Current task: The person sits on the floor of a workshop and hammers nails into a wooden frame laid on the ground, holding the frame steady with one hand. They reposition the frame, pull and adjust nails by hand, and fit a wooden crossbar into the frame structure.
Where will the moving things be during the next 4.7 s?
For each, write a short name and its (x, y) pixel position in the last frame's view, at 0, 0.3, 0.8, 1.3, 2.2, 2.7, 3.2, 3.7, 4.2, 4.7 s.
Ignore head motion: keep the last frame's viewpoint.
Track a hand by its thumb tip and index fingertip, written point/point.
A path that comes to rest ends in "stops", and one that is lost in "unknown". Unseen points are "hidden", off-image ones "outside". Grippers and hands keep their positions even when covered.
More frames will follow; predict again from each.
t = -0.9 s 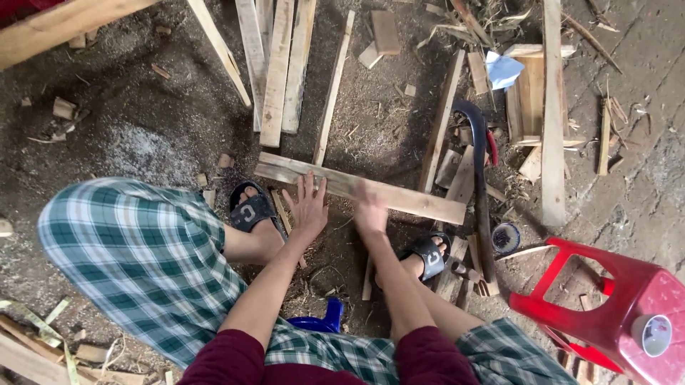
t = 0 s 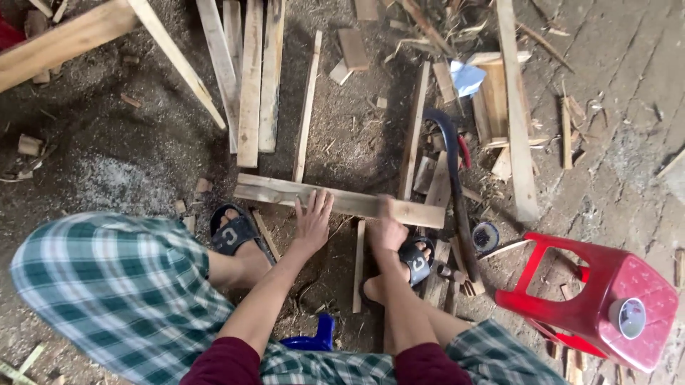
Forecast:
small gray piece of sandpaper: (384, 203) (352, 201) (375, 203) (410, 210) (420, 214) (426, 216) (417, 212) (416, 213) (397, 208) (393, 211)
right hand: (380, 220)/(382, 196) (352, 225)/(344, 197) (371, 223)/(370, 207) (416, 228)/(417, 216) (416, 235)/(424, 210) (419, 234)/(428, 209) (411, 231)/(417, 209) (412, 228)/(412, 212) (399, 229)/(398, 202) (393, 238)/(395, 208)

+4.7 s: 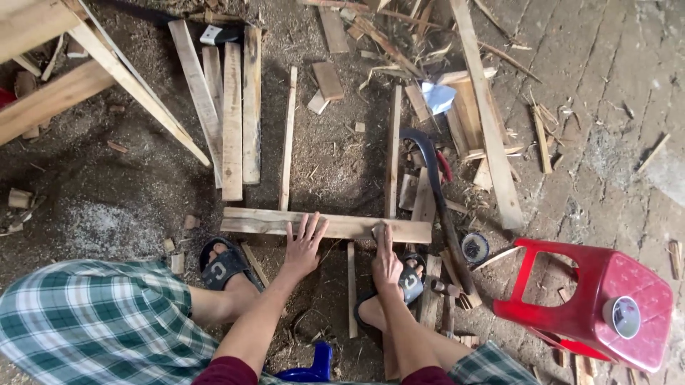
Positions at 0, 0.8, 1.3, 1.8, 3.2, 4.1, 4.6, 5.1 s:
small gray piece of sandpaper: (380, 230) (372, 231) (381, 234) (407, 236) (414, 235) (304, 218) (244, 207) (239, 208)
left hand: (314, 255)/(325, 220) (314, 256)/(325, 220) (315, 255)/(327, 222) (314, 256)/(325, 222) (314, 257)/(327, 223) (312, 222)/(312, 226) (252, 216)/(252, 200) (250, 227)/(244, 205)
right hand: (383, 257)/(382, 227) (377, 245)/(372, 226) (384, 249)/(380, 232) (403, 254)/(408, 234) (415, 254)/(417, 239) (339, 223)/(337, 218) (351, 233)/(348, 226) (355, 232)/(352, 226)

